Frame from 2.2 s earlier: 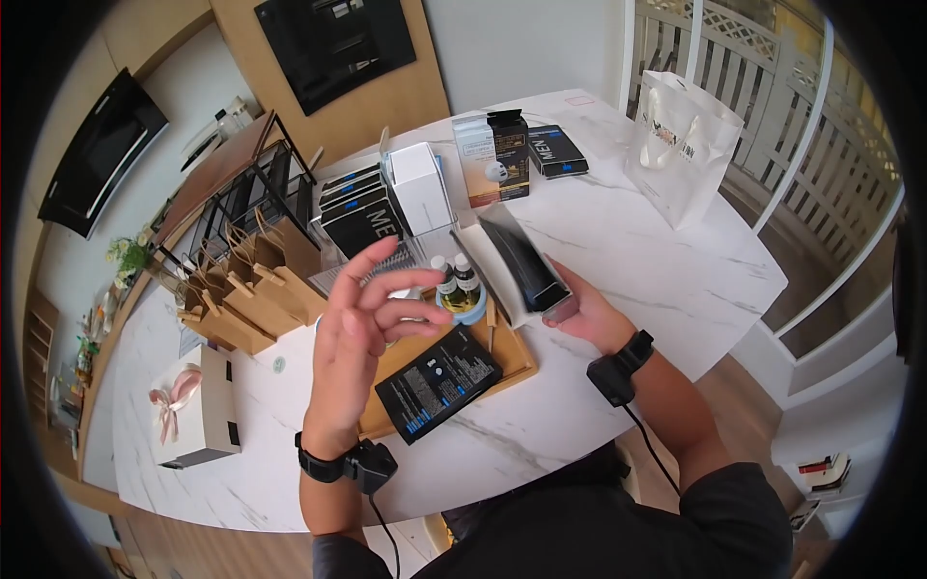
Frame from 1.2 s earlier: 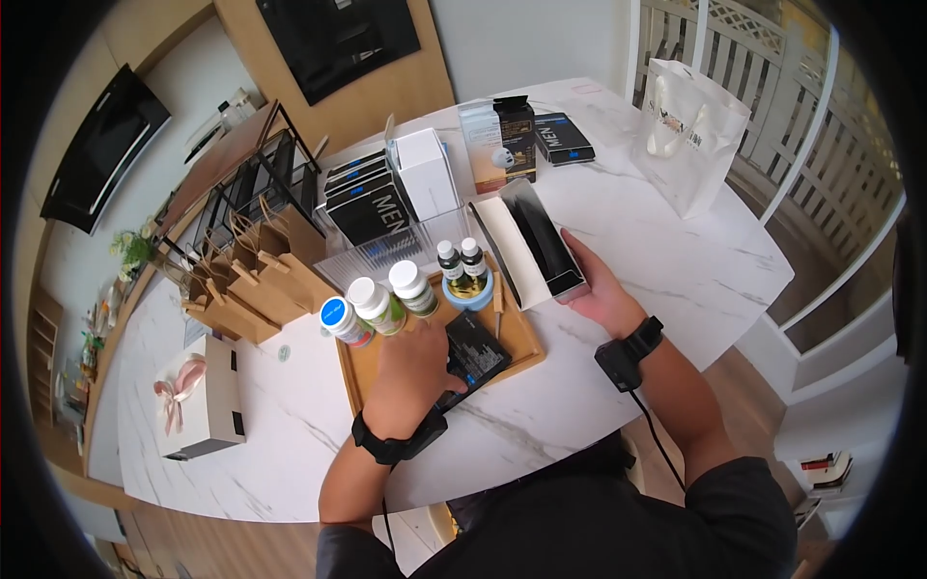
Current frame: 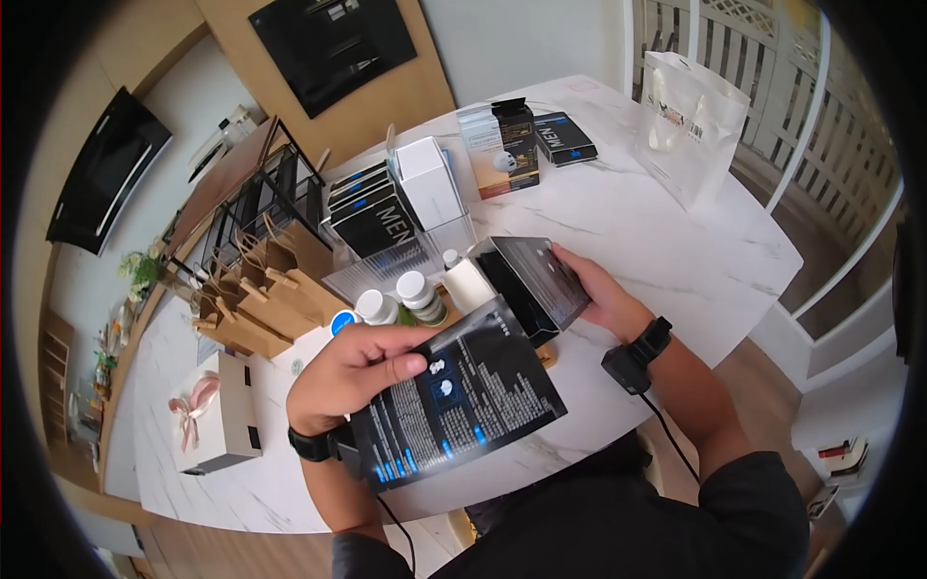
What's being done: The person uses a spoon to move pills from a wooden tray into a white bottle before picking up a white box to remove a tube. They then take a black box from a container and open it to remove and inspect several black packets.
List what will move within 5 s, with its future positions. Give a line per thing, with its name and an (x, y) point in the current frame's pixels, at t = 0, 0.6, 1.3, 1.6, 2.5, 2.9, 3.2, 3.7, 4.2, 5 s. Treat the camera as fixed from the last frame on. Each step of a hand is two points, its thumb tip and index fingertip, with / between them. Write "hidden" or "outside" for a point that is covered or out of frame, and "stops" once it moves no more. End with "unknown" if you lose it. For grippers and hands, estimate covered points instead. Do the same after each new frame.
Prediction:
black MEN box: (536, 285) (538, 295) (530, 298) (532, 272) (542, 262) (535, 265) (537, 289) (534, 292) (532, 295) (549, 249)
black foil packet: (456, 394) (433, 362) (461, 369) hidden hidden hidden hidden hidden hidden hidden
black foil packet: hidden hidden hidden (456, 382) (471, 370) (441, 402) (452, 381) (440, 356) (439, 352) hidden
left hand: (421, 364)/(442, 337) (394, 315)/(414, 304) (439, 315)/(448, 285) (368, 319)/(408, 248) (465, 389)/(443, 347) (412, 389)/(425, 367) (430, 339)/(444, 314) (403, 304)/(417, 276) (398, 293)/(408, 270) (427, 303)/(432, 272)
right hand: (557, 242)/(539, 261) (552, 250)/(533, 264) (551, 250)/(534, 266) (560, 242)/(540, 254) (567, 235)/(547, 245) (567, 236)/(547, 248) (555, 246)/(536, 262) (552, 248)/(535, 262) (552, 247)/(535, 263) (568, 244)/(553, 259)

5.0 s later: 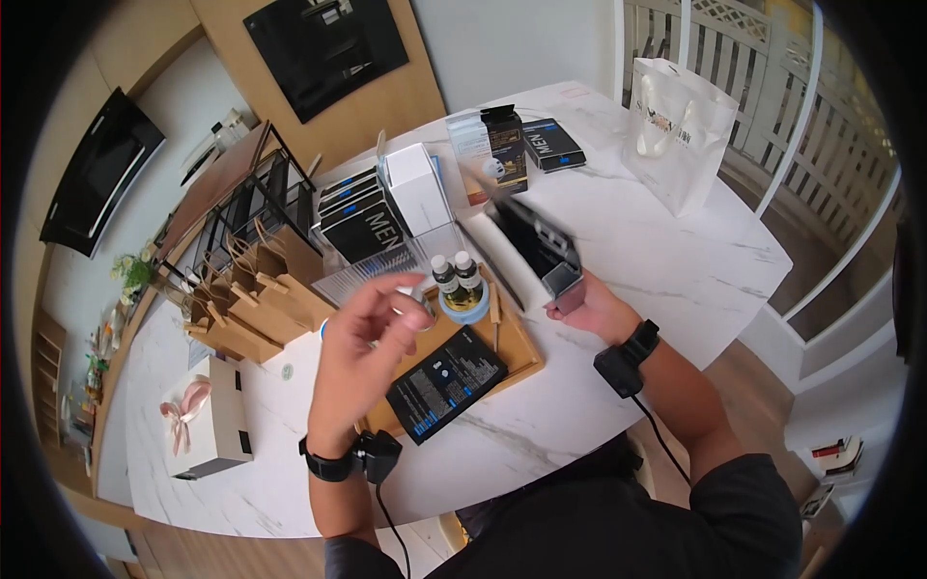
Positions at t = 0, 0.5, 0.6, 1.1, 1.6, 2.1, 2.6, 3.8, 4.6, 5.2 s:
black MEN box: (536, 255) (538, 247) (537, 247) (518, 278) (528, 256) (522, 264) (524, 294) (547, 240) (566, 231) (526, 293)
black foil packet: (446, 382) (446, 382) (446, 382) (446, 382) (463, 372) (447, 382) (441, 375) hidden hidden hidden
black foil packet: hidden hidden hidden hidden hidden hidden hidden (461, 369) (460, 383) (442, 369)
left hand: (414, 307)/(419, 277) (460, 346)/(449, 305) (476, 357)/(467, 303) (518, 392)/(496, 283) (466, 410)/(437, 364) (422, 382)/(423, 358) (418, 337)/(429, 312) (467, 398)/(444, 346) (451, 397)/(434, 361) (413, 338)/(416, 301)

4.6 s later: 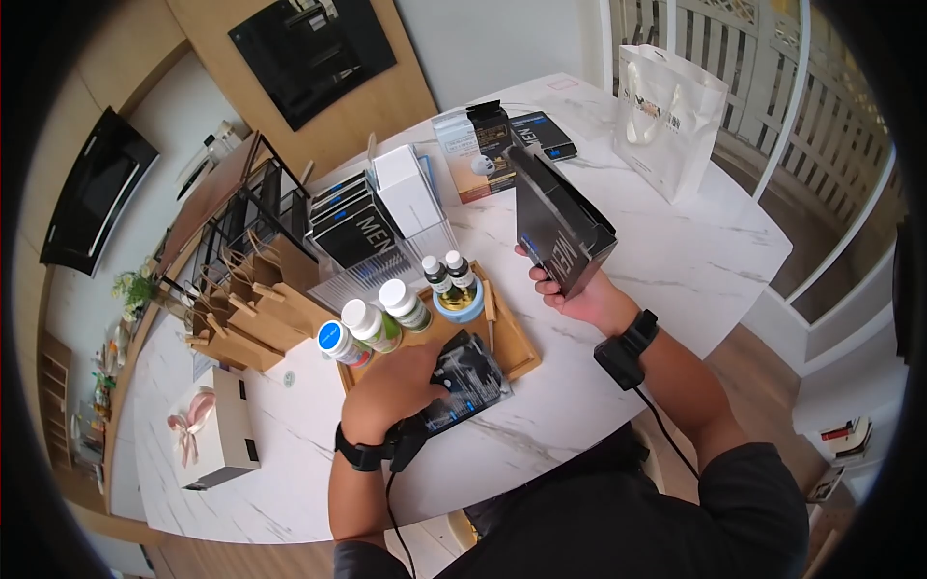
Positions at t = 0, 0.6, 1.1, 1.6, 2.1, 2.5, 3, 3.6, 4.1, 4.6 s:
black MEN box: (558, 224) (521, 289) (514, 302) (511, 299) (513, 297) (508, 293) (513, 283) (509, 291) (512, 281) (535, 251)
black foil packet: (458, 382) (434, 370) (423, 382) (416, 361) (425, 351) (421, 340) (424, 314) hidden hidden hidden
black foil packet: hidden hidden hidden (422, 415) (422, 415) (422, 415) (422, 415) (422, 415) (446, 386) (457, 371)
left hand: (450, 396)/(431, 361) (404, 340)/(406, 303) (402, 335)/(416, 323) (385, 306)/(389, 299) (397, 298)/(399, 286) (391, 285)/(394, 273) (365, 291)/(375, 259) (464, 319)/(458, 288) (505, 378)/(503, 349) (455, 397)/(415, 359)
right hand: (554, 239)/(534, 253) (534, 242)/(517, 259) (528, 253)/(514, 270) (533, 248)/(521, 269) (533, 247)/(523, 266) (534, 246)/(524, 265) (539, 241)/(525, 259) (536, 239)/(519, 253) (541, 237)/(523, 254) (561, 224)/(539, 233)

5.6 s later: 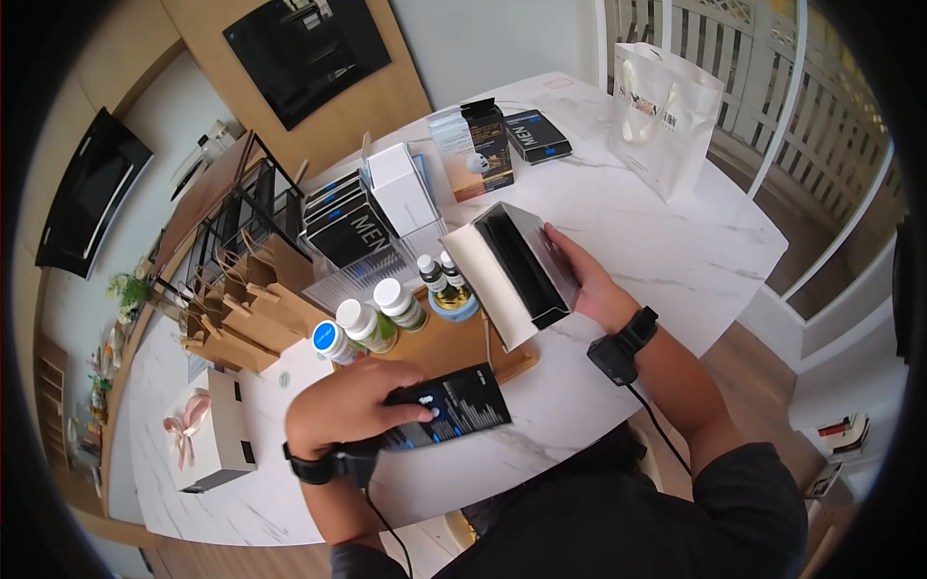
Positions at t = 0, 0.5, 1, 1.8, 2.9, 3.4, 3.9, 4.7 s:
black MEN box: (521, 271) (521, 286) (516, 294) (509, 298) (524, 232) (546, 221) (506, 277) (500, 278)
black foil packet: (442, 408) (432, 387) (411, 389) (402, 369) hidden hidden hidden hidden
left hand: (425, 422)/(424, 393) (422, 361)/(437, 312) (399, 360)/(413, 318) (388, 326)/(397, 295) (429, 333)/(412, 283) (459, 345)/(423, 283) (505, 359)/(483, 287) (480, 334)/(430, 251)
right hand: (551, 227)/(528, 236) (532, 240)/(515, 257) (528, 246)/(513, 262) (525, 249)/(512, 265) (545, 245)/(528, 262) (547, 243)/(515, 255) (532, 239)/(512, 257) (531, 242)/(514, 266)

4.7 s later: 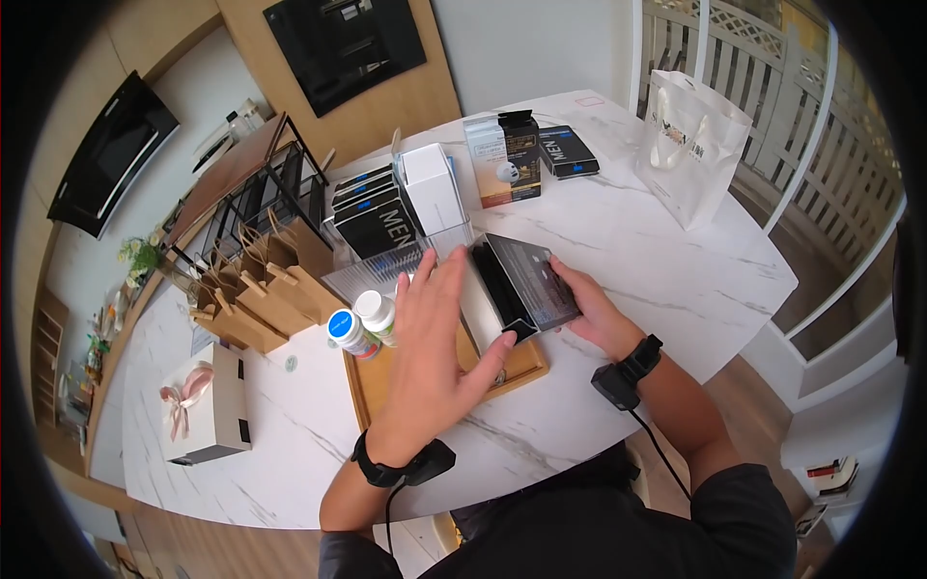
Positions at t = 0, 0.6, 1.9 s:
black MEN box: (524, 287) (520, 292) (555, 375)
left hand: (503, 337)/(465, 252) (460, 295)/(458, 265) (489, 417)/(487, 356)
right hand: (555, 255)/(535, 277) (560, 251)/(537, 261) (549, 311)/(513, 328)

